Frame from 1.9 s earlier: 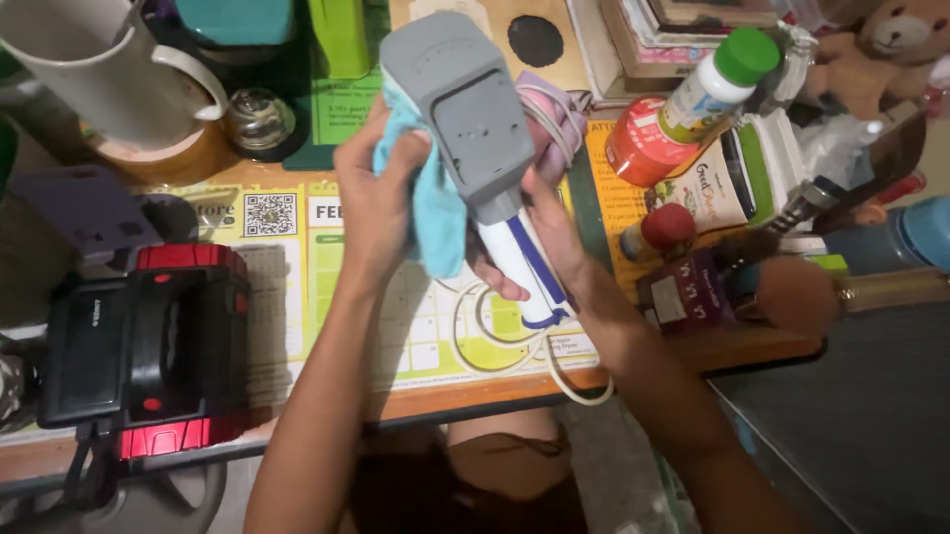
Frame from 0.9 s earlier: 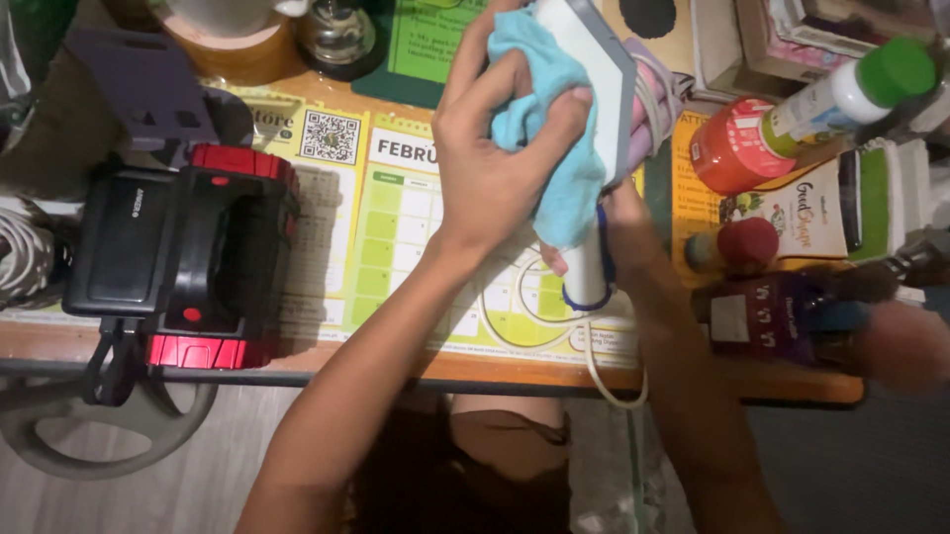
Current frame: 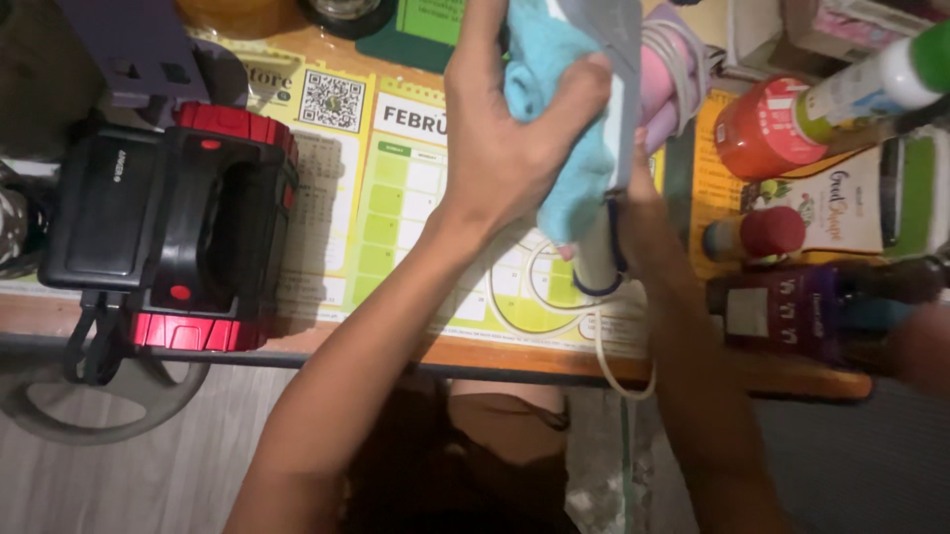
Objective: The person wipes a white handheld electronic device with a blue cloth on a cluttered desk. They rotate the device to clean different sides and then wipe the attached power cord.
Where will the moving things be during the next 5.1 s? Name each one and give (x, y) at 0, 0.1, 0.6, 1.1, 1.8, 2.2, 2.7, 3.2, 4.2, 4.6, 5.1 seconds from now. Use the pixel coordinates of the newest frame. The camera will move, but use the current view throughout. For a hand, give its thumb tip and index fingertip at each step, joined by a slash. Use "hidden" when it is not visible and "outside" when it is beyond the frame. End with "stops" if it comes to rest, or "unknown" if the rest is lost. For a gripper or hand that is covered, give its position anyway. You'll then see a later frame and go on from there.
white corded handheld steam iron: (612, 104) (622, 101) (624, 100) (618, 93) (617, 115) (632, 121) (623, 119) (596, 119) (595, 130) (592, 152) (624, 142)
light blue cloth: (561, 119) (568, 115) (569, 117) (561, 98) (569, 101) (579, 93) (572, 91) (597, 101) (550, 117) (502, 99) (547, 147)
left hand: (598, 66)/outside (608, 71)/(570, 10) (610, 87)/(573, 4) (598, 83)/outside (609, 92)/outside (623, 68)/outside (608, 58)/outside (641, 94)/outside (546, 17)/outside outside (566, 8)/outside
right hand: (640, 133)/(579, 133) (650, 132)/(591, 127) (653, 149)/(611, 122) (652, 141)/(589, 157) (639, 143)/(582, 146) (629, 148)/(568, 176) (608, 164)/(568, 209) (625, 144)/(570, 141) (636, 153)/(572, 160) (650, 150)/(566, 194) (618, 164)/(584, 150)

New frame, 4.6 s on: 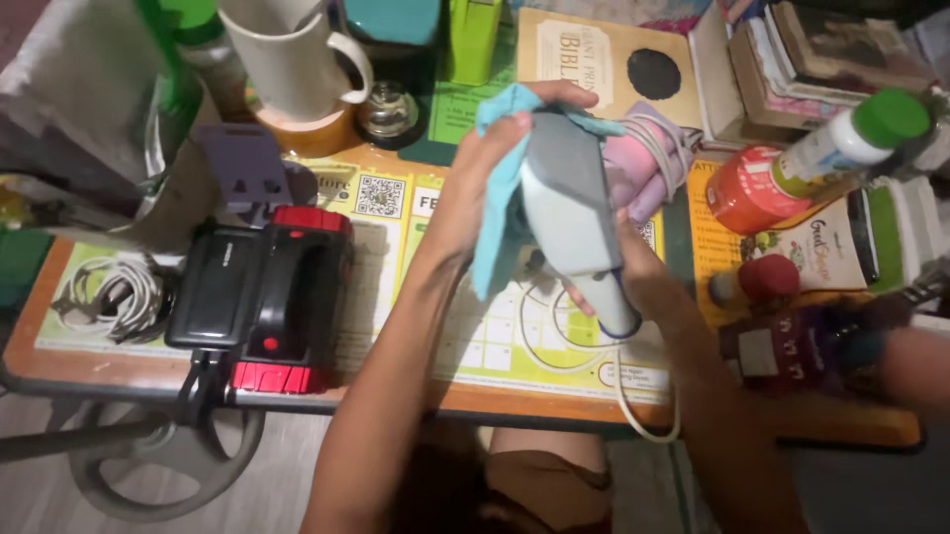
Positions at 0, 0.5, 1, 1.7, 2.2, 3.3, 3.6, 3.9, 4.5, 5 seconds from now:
white corded handheld steam iron: (573, 211) (603, 206) (608, 206) (605, 214) (581, 171) (574, 186) (542, 183) (534, 167) (596, 124) (575, 111)
light blue cloth: (502, 175) (535, 203) (559, 221) (555, 217) (561, 189) (533, 243) (522, 237) (489, 212) (571, 232) (572, 235)
left hand: (521, 112)/(582, 98) (534, 121)/(579, 76) (570, 146)/(583, 111) (560, 135)/(578, 128) (578, 140)/(541, 70) (556, 151)/(510, 69) (491, 145)/(480, 69) (410, 104)/(445, 69) (579, 172)/(536, 109) (545, 164)/(560, 174)
right hand: (623, 211)/(564, 250) (609, 230)/(581, 222) (605, 225)/(580, 232) (597, 227)/(557, 270) (616, 217)/(589, 222) (589, 245)/(632, 168) (572, 258)/(590, 203) (548, 271)/(568, 207) (570, 243)/(621, 180) (569, 250)/(582, 185)

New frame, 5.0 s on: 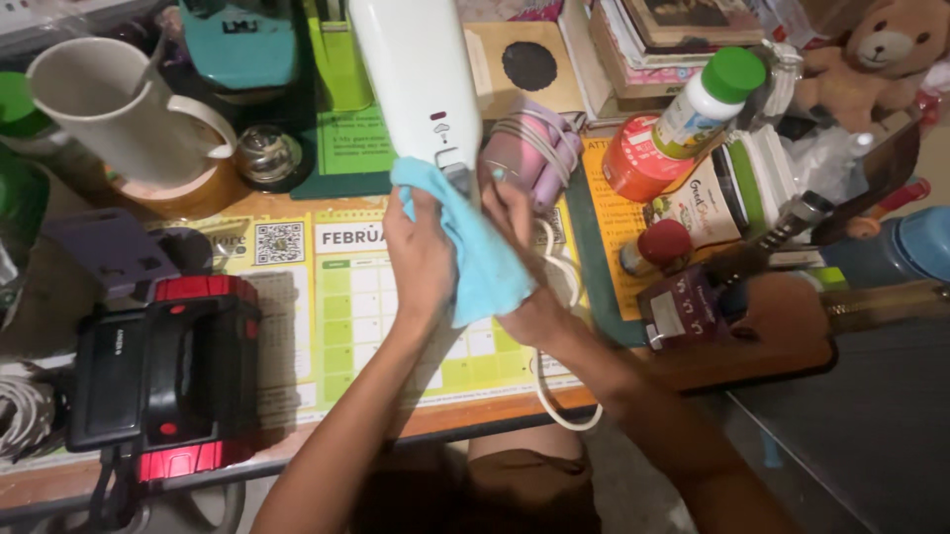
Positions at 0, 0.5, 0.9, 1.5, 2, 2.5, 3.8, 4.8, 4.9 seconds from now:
white corded handheld steam iron: (439, 126) (405, 139) (412, 135) (444, 148) (382, 201) (411, 222) (432, 221) (417, 223) (409, 212)
light blue cloth: (472, 245) (468, 204) (464, 202) (478, 228) (447, 255) (467, 278) (484, 276) (446, 318) (451, 283)
left hand: (426, 183)/(447, 187) (452, 189)/(398, 168) (441, 206)/(398, 150) (390, 194)/(448, 149) (263, 201)/(345, 130) (275, 223)/(396, 156) (305, 228)/(414, 170) (285, 174)/(359, 138) (277, 172)/(345, 137)
right hand: (468, 262)/(465, 197) (434, 324)/(445, 259) (454, 256)/(507, 164) (471, 233)/(527, 158) (450, 258)/(472, 201) (427, 312)/(466, 228) (445, 274)/(477, 216) (463, 324)/(440, 258) (442, 306)/(449, 242)

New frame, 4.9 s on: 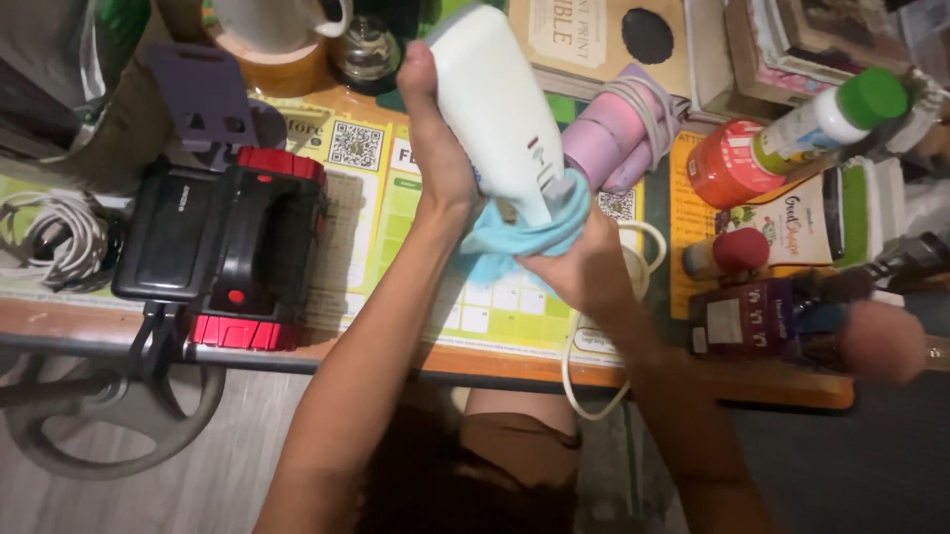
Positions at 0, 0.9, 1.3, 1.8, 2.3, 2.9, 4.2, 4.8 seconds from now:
white corded handheld steam iron: (515, 145) (522, 163) (544, 178) (534, 164) (564, 185) (531, 153) (564, 161) (565, 161)
light blue cloth: (527, 233) (531, 244) (547, 248) (540, 261) (573, 290) (589, 236) (579, 232) (590, 238)
left hand: (404, 56)/(474, 44) (403, 75)/(491, 65) (445, 94)/(523, 80) (430, 98)/(504, 83) (487, 122)/(591, 103) (443, 84)/(508, 82) (513, 110)/(542, 77) (526, 110)/(546, 83)
right hand: (510, 253)/(540, 190) (514, 251)/(557, 183) (511, 255)/(615, 140) (537, 223)/(593, 158) (538, 224)/(610, 131) (555, 231)/(592, 179) (565, 192)/(594, 154) (575, 197)/(607, 160)

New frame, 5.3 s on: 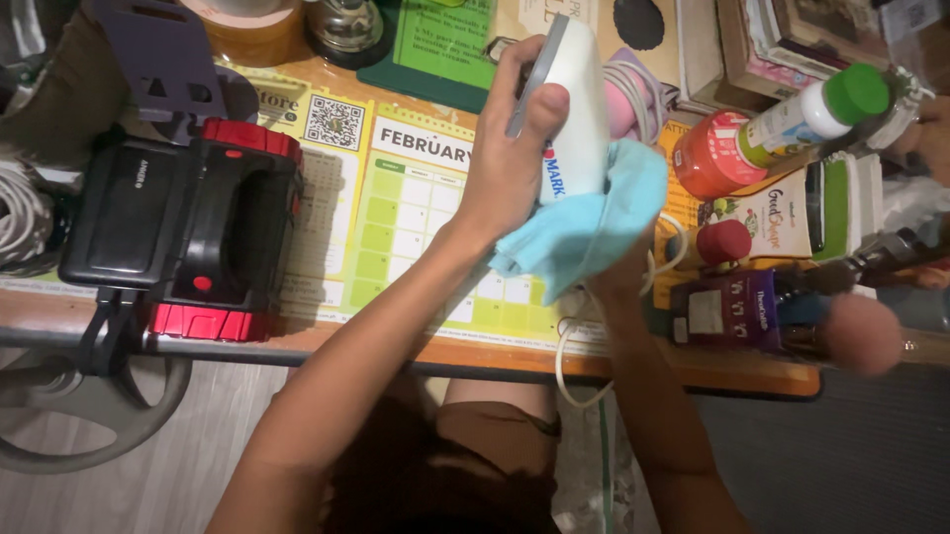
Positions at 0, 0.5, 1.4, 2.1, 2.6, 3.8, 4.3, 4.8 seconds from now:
white corded handheld steam iron: (576, 144) (579, 147) (547, 138) (509, 130) (528, 152) (522, 129) (515, 139) (519, 131)
light blue cloth: (591, 223) (594, 224) (580, 221) (659, 185) (621, 191) (611, 170) (600, 156) (610, 124)
left hand: (553, 93)/(558, 46) (563, 101)/(558, 53) (464, 70)/(515, 48) (368, 14)/outside (416, 35)/(525, 33) (431, 18)/outside (434, 9)/outside (436, 7)/(479, 24)
right hand: (580, 175)/(615, 140) (585, 180)/(620, 143) (572, 173)/(582, 133) (687, 158)/(708, 115) (627, 153)/(698, 144) (648, 143)/(648, 140) (562, 180)/(565, 152) (499, 215)/(562, 133)

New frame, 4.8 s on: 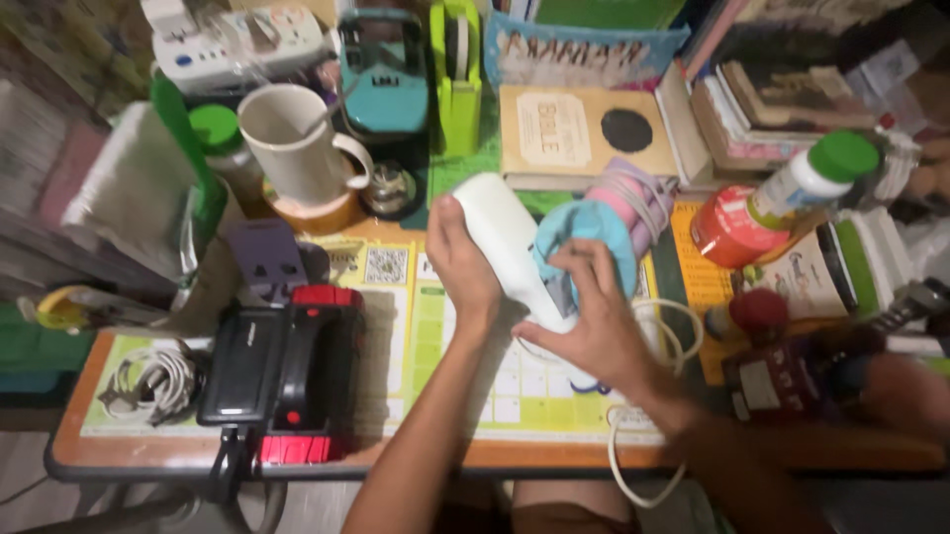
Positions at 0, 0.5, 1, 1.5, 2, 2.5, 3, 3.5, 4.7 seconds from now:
white corded handheld steam iron: (520, 264) (525, 258) (523, 279) (508, 307) (512, 311) (517, 387) (529, 382) (533, 393) (534, 398)
light blue cloth: (588, 245) (587, 236) (584, 245) (577, 262) (581, 264) (552, 297) (556, 298) (551, 331) (546, 338)
left hand: (443, 199)/(476, 199) (477, 195)/(467, 183) (502, 226)/(464, 199) (503, 301)/(485, 266) (529, 339)/(524, 283) (549, 408)/(492, 334) (561, 408)/(501, 348) (545, 430)/(498, 349) (550, 423)/(512, 346)
right hand: (519, 330)/(552, 259) (527, 312)/(556, 258) (526, 324)/(538, 274) (529, 352)/(524, 291) (528, 358)/(519, 305) (545, 391)/(540, 369) (599, 367)/(613, 364) (545, 432)/(546, 384) (530, 454)/(542, 383)

